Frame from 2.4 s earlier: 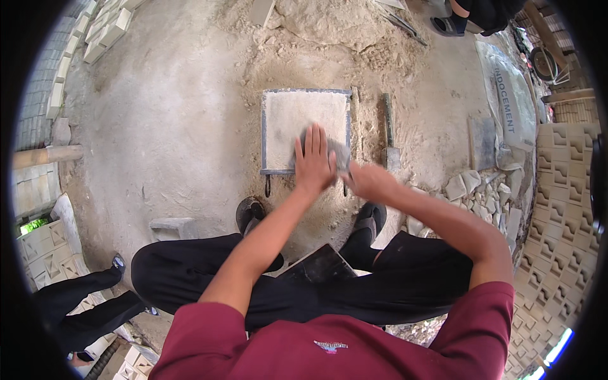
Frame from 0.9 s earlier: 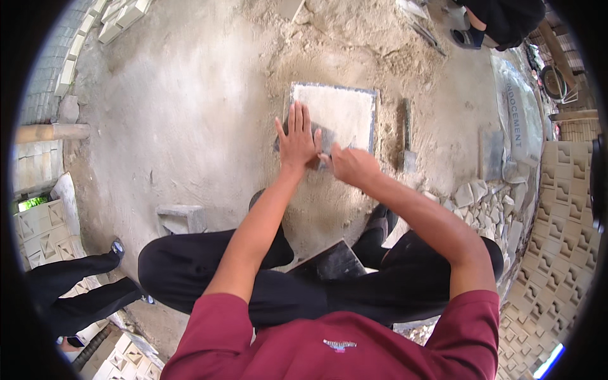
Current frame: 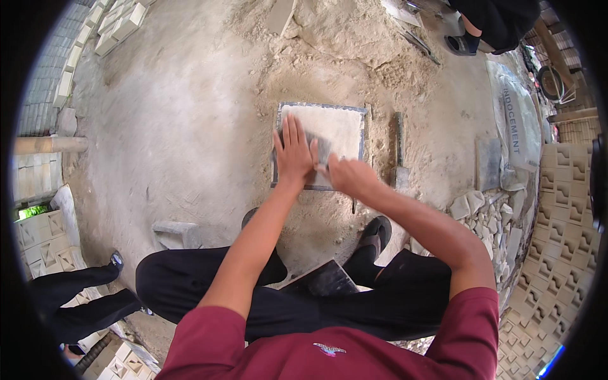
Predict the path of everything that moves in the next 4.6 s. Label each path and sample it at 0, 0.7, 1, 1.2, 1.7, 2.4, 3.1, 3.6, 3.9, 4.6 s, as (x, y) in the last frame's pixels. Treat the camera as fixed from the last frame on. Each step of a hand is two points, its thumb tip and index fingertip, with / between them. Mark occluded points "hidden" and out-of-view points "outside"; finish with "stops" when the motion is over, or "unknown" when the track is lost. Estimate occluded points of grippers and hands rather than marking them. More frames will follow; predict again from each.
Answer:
metal trowel with black handle: (315, 157) (357, 126) (364, 156) (360, 195) (391, 105) (374, 111) (325, 87) (324, 83) (306, 120) (300, 100)
left hand: (313, 147)/(293, 124) (359, 121)/(347, 95) (367, 143)/(358, 115) (363, 192)/(353, 164) (276, 124)/(256, 116) (278, 122)/(275, 124) (275, 119)/(278, 130) (262, 119)/(281, 121) (253, 127)/(273, 128) (239, 120)/(254, 113)
right hand: (320, 175)/(337, 174) (363, 146)/(377, 147) (370, 169)/(381, 173) (369, 212)/(380, 209) (395, 120)/(404, 130) (375, 130)/(381, 134) (336, 93)/(343, 98) (344, 103)/(347, 99) (335, 132)/(336, 123) (324, 103)/(324, 94)

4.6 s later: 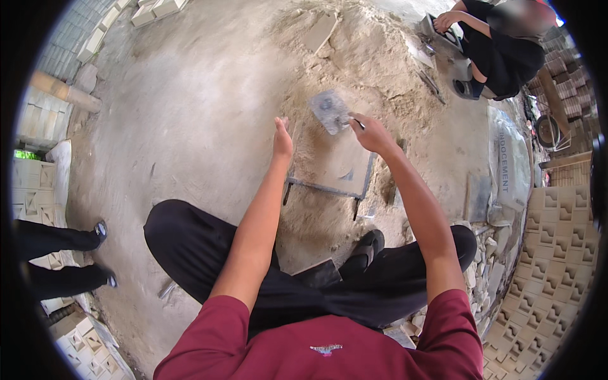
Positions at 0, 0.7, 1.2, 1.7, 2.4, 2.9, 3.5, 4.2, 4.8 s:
metal trowel with black handle: (333, 113) (324, 146) (345, 125) (333, 130) (361, 136) (326, 154) (350, 127) (368, 160) (361, 174)
left hand: (273, 118)/(284, 118) (324, 146)/(309, 125) (348, 124)/(338, 102) (331, 131)/(327, 107) (366, 136)/(360, 114) (323, 157)/(320, 132) (348, 130)/(342, 107) (369, 158)/(365, 134) (359, 175)/(357, 150)
right hand: (353, 119)/(353, 113) (339, 166)/(341, 161) (352, 141)/(355, 139) (335, 151)/(336, 134) (360, 151)/(360, 146) (323, 183)/(330, 160) (349, 145)/(353, 125) (365, 179)/(371, 161) (355, 198)/(359, 187)

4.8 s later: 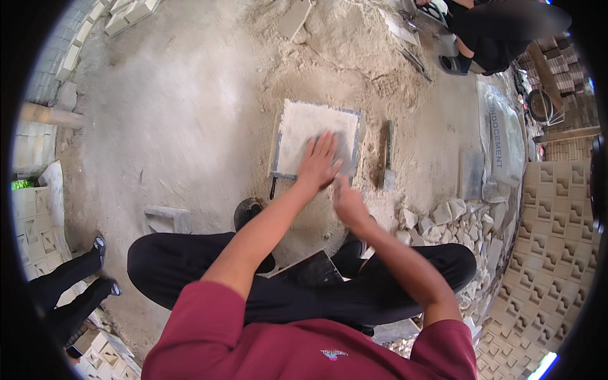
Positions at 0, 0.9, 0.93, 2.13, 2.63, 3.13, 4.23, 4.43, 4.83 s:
metal trowel with black handle: (338, 160) (305, 111) (305, 113) (354, 163) (319, 171) (301, 148) (319, 115) (332, 168) (346, 136)
left hand: (338, 161)/(332, 135) (304, 117)/(295, 94) (306, 117)/(297, 94) (353, 165)/(350, 139) (319, 171)/(314, 145) (300, 147)/(292, 124) (313, 111)/(308, 89) unknown
right hand: (335, 186)/(338, 174) (307, 141)/(307, 125) (308, 141)/(309, 121) (349, 188)/(351, 176) (317, 200)/(323, 191) (310, 168)/(323, 170) (325, 128)/(339, 138) (338, 185)/(349, 192) (348, 157)/(359, 168)

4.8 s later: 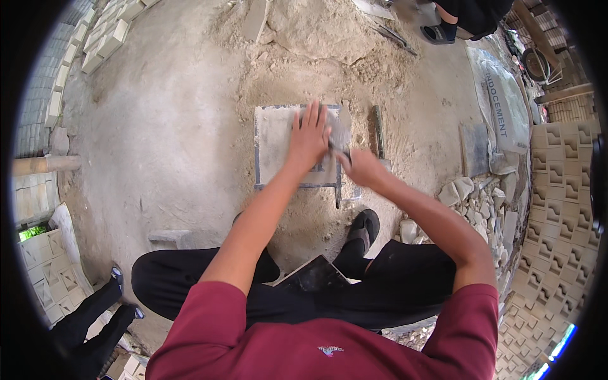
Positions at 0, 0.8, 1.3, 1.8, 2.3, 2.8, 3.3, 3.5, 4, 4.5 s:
metal trowel with black handle: (333, 133) (343, 187) (379, 131) (374, 119) (374, 93) (365, 95) (335, 142) (321, 159) (324, 181) (337, 163)
left hand: (329, 128)/(323, 105) (338, 182)/(333, 158) (321, 143)/(309, 119) unknown
right hand: (337, 156)/(351, 164) (354, 207)/(370, 207) (377, 147)/(386, 155) (368, 136)/(375, 141) (364, 104)/(370, 112) (364, 121)/(370, 129) (348, 161)/(354, 167) (335, 186)/(346, 188) (336, 208)/(349, 210) (344, 187)/(356, 190)

